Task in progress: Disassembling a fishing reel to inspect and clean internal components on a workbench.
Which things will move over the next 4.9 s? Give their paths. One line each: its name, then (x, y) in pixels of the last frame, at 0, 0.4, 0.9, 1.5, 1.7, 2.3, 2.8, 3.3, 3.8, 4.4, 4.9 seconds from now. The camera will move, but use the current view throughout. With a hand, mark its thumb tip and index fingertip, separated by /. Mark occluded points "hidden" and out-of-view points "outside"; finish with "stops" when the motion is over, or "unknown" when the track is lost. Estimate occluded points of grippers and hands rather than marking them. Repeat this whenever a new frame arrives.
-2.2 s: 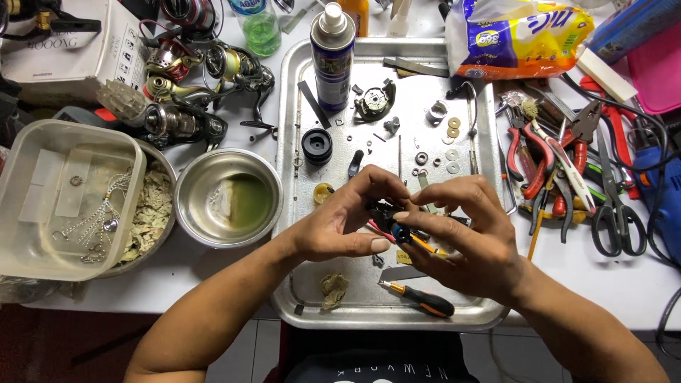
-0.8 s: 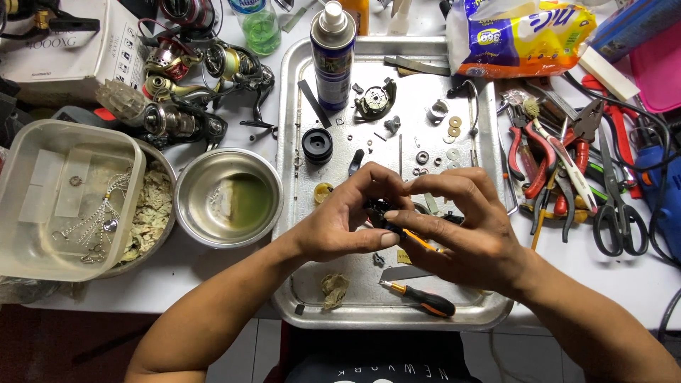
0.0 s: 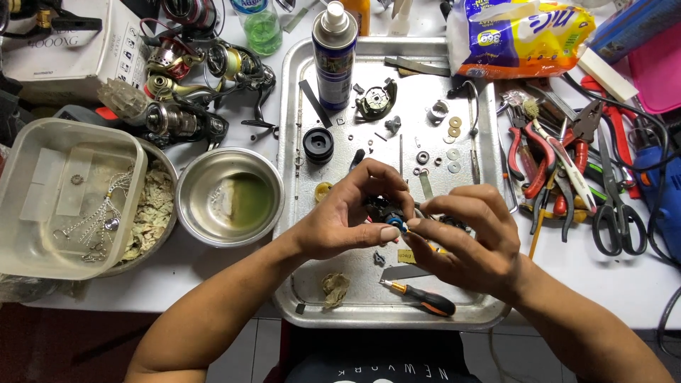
dark fishing reel body with blue collar: (385, 215) (386, 214) (388, 212) (390, 209) (391, 208) (391, 209) (389, 211) (395, 213) stops
left hand: (395, 234)/(400, 190) (395, 232)/(404, 186) (395, 232)/(402, 186) (398, 224)/(406, 186) (398, 221)/(406, 185) (400, 222)/(404, 199) (402, 229)/(406, 208) (394, 220)/(408, 184) (391, 211)/(411, 180) (392, 226)/(412, 182) (395, 226)/(411, 181)
right hand: (408, 231)/(415, 222) (410, 235)/(405, 237) (401, 233)/(398, 235) (402, 226)/(405, 228) (403, 223)/(406, 228) (402, 225)/(403, 232) (405, 227)/(412, 229) (410, 230)/(413, 201) (415, 224)/(416, 196) (408, 231)/(406, 208) (409, 233)/(413, 212)

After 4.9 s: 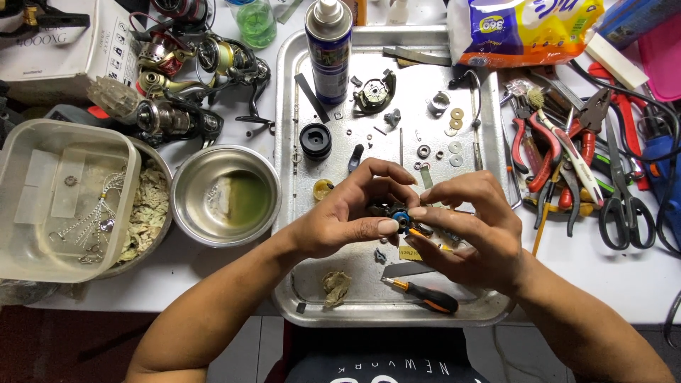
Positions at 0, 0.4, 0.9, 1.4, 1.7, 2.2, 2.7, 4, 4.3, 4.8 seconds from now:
left hand: (392, 225)/(409, 178) (391, 217)/(410, 175) (394, 217)/(408, 175) (392, 218)/(407, 174) (393, 225)/(405, 176) (393, 231)/(406, 181) (393, 231)/(409, 182) (391, 230)/(406, 185) (389, 223)/(402, 172) (376, 200)/(396, 168)
right hand: (407, 232)/(411, 211) (407, 222)/(405, 219) (411, 214)/(403, 213) (416, 219)/(410, 199) (411, 216)/(413, 187) (412, 221)/(408, 201) (410, 226)/(409, 204) (402, 223)/(405, 208) (412, 219)/(404, 195) (403, 227)/(414, 180)

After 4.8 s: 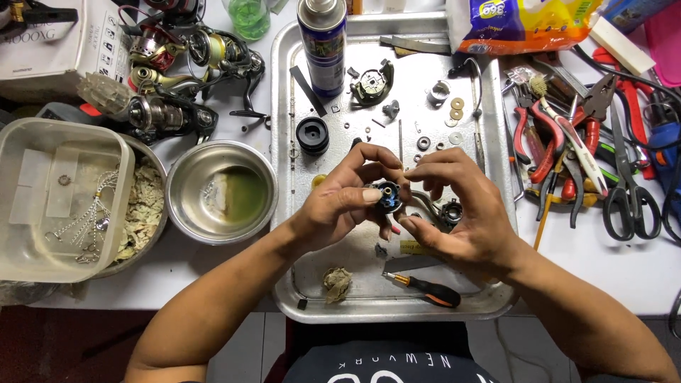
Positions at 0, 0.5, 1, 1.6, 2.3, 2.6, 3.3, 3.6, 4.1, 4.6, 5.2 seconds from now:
dark fishing reel body with blue collar: (385, 198) (390, 205) (391, 207) (385, 206) (386, 197) (384, 202) (387, 216) (385, 233) (387, 245) stops
left hand: (373, 193)/(394, 161) (378, 205)/(399, 164) (380, 209)/(401, 165) (391, 229)/(399, 166) (391, 212)/(398, 179) (389, 216)/(395, 187) (389, 230)/(401, 200) (388, 252)/(404, 213) (390, 273)/(404, 222) (393, 276)/(408, 217) (393, 267)/(404, 218)
right hand: (402, 221)/(413, 173) (399, 212)/(406, 187) (399, 216)/(406, 189) (390, 227)/(411, 198) (399, 217)/(404, 217) (388, 222)/(395, 224) (408, 248)/(418, 216) (401, 256)/(397, 230) (410, 255)/(401, 230) (409, 251)/(402, 246) (402, 257)/(404, 238)

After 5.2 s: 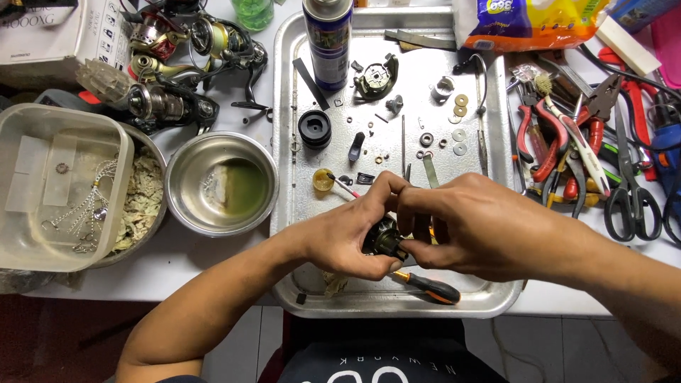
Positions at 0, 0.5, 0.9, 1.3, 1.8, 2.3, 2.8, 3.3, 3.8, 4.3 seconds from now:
dark fishing reel body with blue collar: (384, 239) (385, 225) (386, 225) (382, 229) (382, 223) (370, 168) (361, 150) (397, 183) (423, 181) (442, 157)
left hand: (395, 262)/(408, 213) (381, 245)/(407, 184) (382, 244)/(409, 188) (380, 250)/(406, 192) (379, 253)/(398, 210) (380, 188)/(377, 151) (376, 167)/(368, 128) (408, 205)/(409, 167) (404, 237)/(390, 155) (279, 302)/(293, 243)
right hand: (405, 253)/(407, 234) (406, 245)/(395, 218) (403, 245)/(390, 225) (403, 248)/(391, 228) (443, 199)/(461, 195) (424, 175)/(424, 167) (425, 171)/(424, 163) (397, 204)/(398, 145) (393, 206)/(400, 153) (412, 172)/(422, 125)

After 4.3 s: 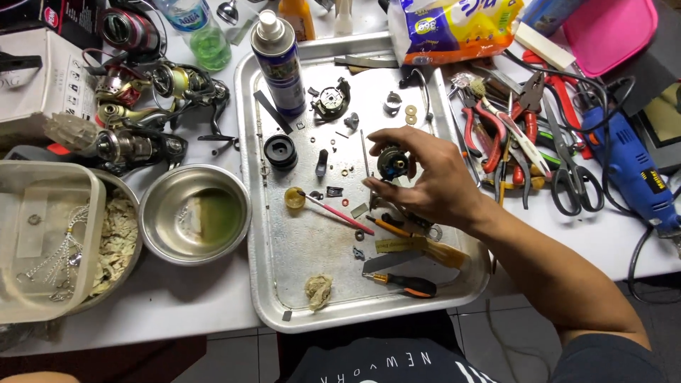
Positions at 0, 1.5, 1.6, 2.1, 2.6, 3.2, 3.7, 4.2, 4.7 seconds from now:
dark fishing reel body with blue collar: (393, 163) (362, 203) (366, 200) (357, 207) (345, 211) (345, 210) (352, 217) stops
metal tweezers: (413, 149) (413, 149) (413, 149) (413, 149) (413, 149) (409, 142) (353, 147) (307, 183) (300, 185)
left hand: (249, 311)/(254, 253) (344, 234)/(319, 179) (363, 230)/(337, 166) (363, 222)/(359, 187) (360, 230)/(345, 190) (354, 225)/(355, 192) (352, 238)/(363, 207) (363, 230)/(362, 201) (365, 231)/(364, 200)
right hand: (369, 180)/(371, 137) (341, 222)/(342, 169) (344, 220)/(351, 164) (348, 225)/(359, 160) (428, 151)/(449, 141) (426, 150)/(443, 137) (419, 171)/(411, 133) (393, 209)/(387, 192) (386, 207)/(384, 194)

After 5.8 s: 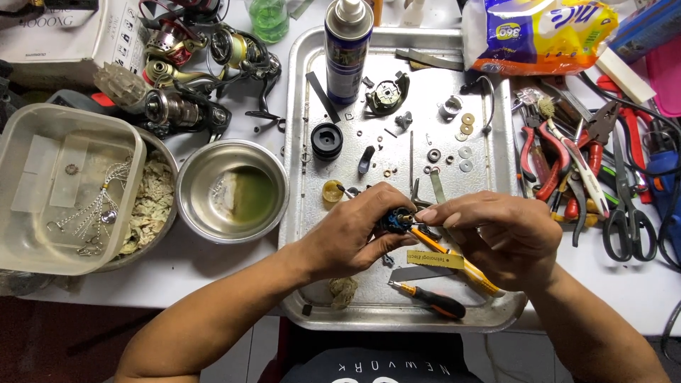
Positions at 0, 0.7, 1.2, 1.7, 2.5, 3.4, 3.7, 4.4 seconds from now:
metal tweezers: (424, 219) (417, 222) (409, 222) (412, 226) (413, 229) hidden hidden hidden
left hand: (407, 239)/(409, 212) (411, 246)/(412, 218) (408, 244)/(410, 214) (407, 242)/(413, 216) (410, 248)/(416, 218) (390, 246)/(408, 228) stops
right hand: (453, 239)/(450, 225) (450, 240)/(452, 233) (446, 246)/(446, 240) (448, 242)/(447, 238) (447, 246)/(447, 243) (446, 260)/(439, 257) (439, 262)/(430, 261) (435, 262)/(426, 255)

